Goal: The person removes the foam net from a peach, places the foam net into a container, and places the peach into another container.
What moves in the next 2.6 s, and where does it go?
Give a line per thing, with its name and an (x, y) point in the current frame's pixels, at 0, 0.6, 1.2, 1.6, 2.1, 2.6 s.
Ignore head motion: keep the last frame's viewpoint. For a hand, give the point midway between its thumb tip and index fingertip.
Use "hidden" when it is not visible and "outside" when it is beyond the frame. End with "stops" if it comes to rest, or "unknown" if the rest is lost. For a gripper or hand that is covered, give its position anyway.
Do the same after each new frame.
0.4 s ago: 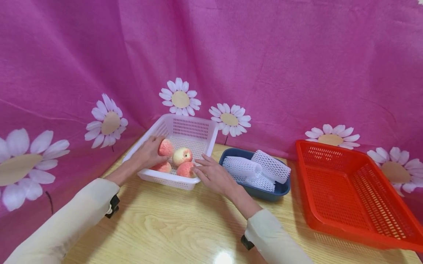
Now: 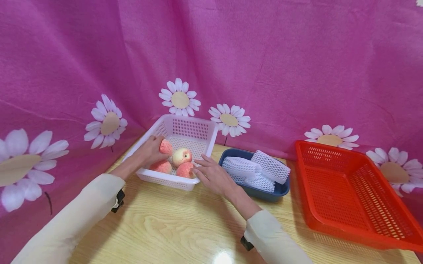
pink peach: (165, 148) (168, 152) (172, 153) (172, 153) (173, 153) hidden
left hand: (171, 146) (173, 149) (178, 150) stops

